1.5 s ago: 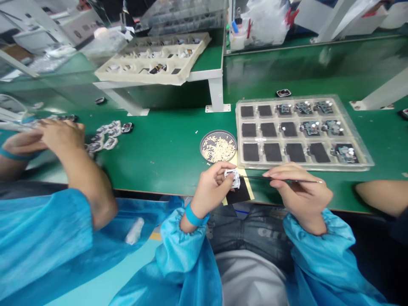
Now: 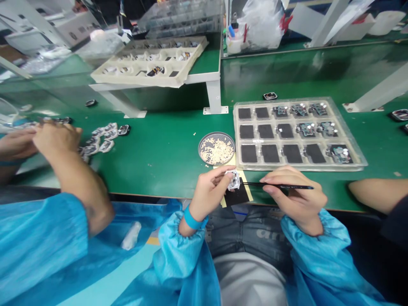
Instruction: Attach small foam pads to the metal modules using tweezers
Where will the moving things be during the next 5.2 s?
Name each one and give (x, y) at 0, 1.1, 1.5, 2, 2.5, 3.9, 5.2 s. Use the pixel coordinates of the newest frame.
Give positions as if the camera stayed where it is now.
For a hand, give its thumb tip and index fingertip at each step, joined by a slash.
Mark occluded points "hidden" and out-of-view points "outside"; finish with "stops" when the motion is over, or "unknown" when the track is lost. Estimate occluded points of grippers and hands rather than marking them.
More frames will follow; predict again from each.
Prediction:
black tweezers: (279, 185) (343, 103) (287, 100) (281, 164) (256, 176) (250, 177) (253, 180)
white module casing: (233, 179) (225, 177) (226, 188) (222, 183) (231, 178) (228, 178) (226, 184)
small circuit board module: (280, 111) (280, 111) (280, 110) (252, 170) (231, 176) (229, 177) (231, 181)
left hand: (234, 174)/(236, 168) (233, 182)/(228, 165) (233, 178)/(231, 173) (231, 176)/(229, 173) (223, 173)/(229, 164) (234, 184)/(235, 170) (235, 184)/(238, 178)
right hand: (262, 187)/(265, 183) (317, 104)/(307, 113) (281, 113)/(284, 109) (256, 171)/(258, 164) (236, 182)/(239, 186) (232, 182)/(235, 178) (240, 185)/(241, 183)

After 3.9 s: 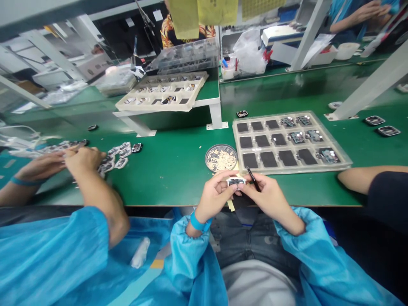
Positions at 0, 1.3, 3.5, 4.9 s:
black tweezers: (254, 180) (257, 182) (284, 173) (259, 183)
white module casing: (236, 181) (232, 186) hidden (163, 122)
black module casing: (242, 113) (242, 113) (206, 115) (220, 185)
left hand: (241, 186)/(240, 175) (241, 188)/(244, 182) (208, 116)/(206, 115) (228, 183)/(231, 177)
right hand: (239, 185)/(241, 183) (246, 187)/(247, 186) (274, 175)/(270, 173) (241, 187)/(241, 183)

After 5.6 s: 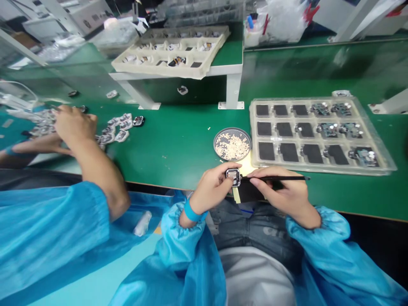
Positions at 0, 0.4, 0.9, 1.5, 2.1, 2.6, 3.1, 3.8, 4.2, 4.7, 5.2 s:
black tweezers: (275, 178) (272, 177) (266, 173) (266, 163) (367, 98) (334, 115) (323, 180) (291, 187) (280, 179) stops
black module casing: (233, 177) (233, 178) (231, 179) (231, 178) (238, 179) (229, 183) (265, 184) (279, 183) (277, 184) stops
small circuit board module: hidden hidden hidden hidden hidden (335, 111) (300, 178) (267, 181) (264, 179) (264, 180) (260, 178)
left hand: (232, 178)/(240, 167) (234, 179)/(241, 167) (237, 179)/(240, 168) (235, 178)/(241, 167) (228, 168)/(234, 160) (237, 176)/(228, 165) (268, 181)/(259, 168) (259, 185)/(265, 168) (265, 191)/(265, 168) stops
right hand: (253, 182)/(253, 177) (256, 184)/(256, 182) (241, 177)/(241, 170) (243, 167)/(246, 165) (350, 103)/(346, 110) (325, 131)/(336, 122) (307, 179)/(309, 179) (275, 186)/(277, 178) (271, 182)/(277, 178) (272, 179)/(277, 177) (265, 182)/(269, 175)

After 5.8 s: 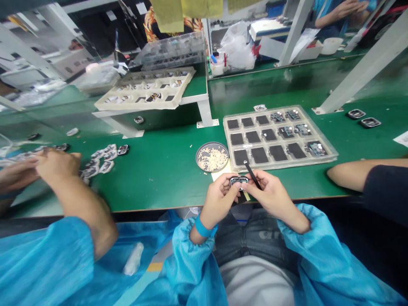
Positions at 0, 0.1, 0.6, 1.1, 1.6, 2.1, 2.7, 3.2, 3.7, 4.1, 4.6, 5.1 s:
black tweezers: (253, 176) (252, 175) (257, 176) (257, 184) (240, 172) (216, 146) (282, 178) (283, 170) (282, 166) (255, 174) (245, 171) (251, 171)
black module casing: (238, 182) (238, 183) (240, 187) (240, 185) (234, 180) (231, 179) (174, 119) (164, 116) stops
white module casing: (259, 108) (259, 108) (259, 108) (259, 108) (259, 108) (259, 108) (259, 108) (259, 108) (244, 89) (207, 175) (208, 183) (210, 183)
small circuit board module: (238, 182) (238, 183) (240, 187) (238, 185) (230, 181) (228, 182) hidden hidden hidden hidden hidden hidden
left hand: (242, 184)/(240, 179) (242, 184)/(239, 180) (242, 188)/(242, 183) (242, 189)/(243, 182) (236, 182)/(233, 179) (228, 180)/(225, 179) (190, 113)/(185, 115) (242, 110)/(241, 106) (233, 94)/(234, 95) (215, 160)/(214, 158) (218, 175)/(216, 173) (221, 176)/(220, 172)
right hand: (241, 185)/(243, 182) (240, 185)/(242, 182) (246, 183)/(247, 182) (246, 189)/(244, 187) (231, 179)/(234, 181) (216, 151)/(218, 151) (277, 177)/(277, 191) (271, 171)/(273, 176) (272, 166)/(270, 172) (241, 181)/(241, 174) (233, 181)/(234, 174) (237, 179)/(239, 175)

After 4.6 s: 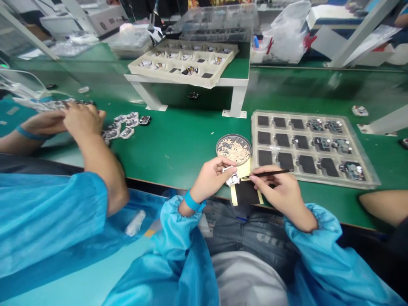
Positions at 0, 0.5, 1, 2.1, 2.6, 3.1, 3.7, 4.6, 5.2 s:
black tweezers: (268, 173) (276, 175) (273, 179) (279, 179) (345, 130) (331, 125) (260, 173) (261, 172) (256, 174)
small circuit board module: (321, 144) (321, 144) (321, 144) (321, 144) (321, 144) (322, 142) (237, 175) stops
left hand: (239, 170)/(236, 167) (241, 171)/(239, 167) (235, 174)/(241, 168) (237, 170)/(244, 166) (237, 177)/(239, 162) (237, 167)/(237, 169) (229, 173)/(238, 164) (241, 183)/(242, 164) (241, 185)/(242, 166)
right hand: (252, 180)/(254, 173) (258, 179)/(261, 176) (255, 180)/(257, 177) (258, 184)/(262, 184) (337, 133)/(339, 134) (320, 139)/(329, 134) (242, 179)/(243, 184) (243, 176)/(247, 182) (238, 181)/(246, 172)

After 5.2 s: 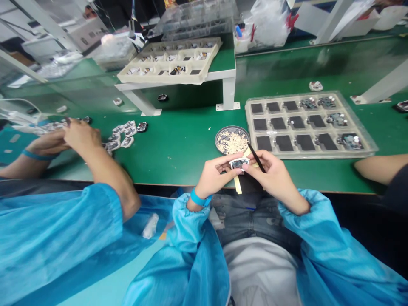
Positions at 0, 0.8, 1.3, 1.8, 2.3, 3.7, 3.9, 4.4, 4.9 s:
black tweezers: (257, 159) (255, 159) (254, 157) (257, 156) (244, 164) (309, 167) (313, 170) (309, 161) (269, 160)
white module casing: (239, 163) (238, 163) (238, 161) (238, 164) (237, 163) (208, 85) (208, 85) hidden hidden
white module casing: (316, 86) (316, 86) (316, 86) (316, 86) (316, 86) (316, 86) (316, 86) (313, 64) (235, 163)
left hand: (244, 172)/(242, 155) (244, 167)/(243, 160) (240, 165)/(241, 157) (239, 167)/(243, 159) (236, 168)/(242, 159) (235, 107)/(233, 111) (291, 90)/(288, 93) (291, 90)/(286, 83) (237, 173)/(233, 153)
right hand: (240, 168)/(247, 160) (241, 166)/(242, 162) (240, 165)/(241, 157) (248, 161)/(247, 158) (246, 168)/(239, 163) (307, 161)/(286, 174) (312, 158)/(298, 183) (308, 164)/(292, 169) (257, 166)/(255, 162)

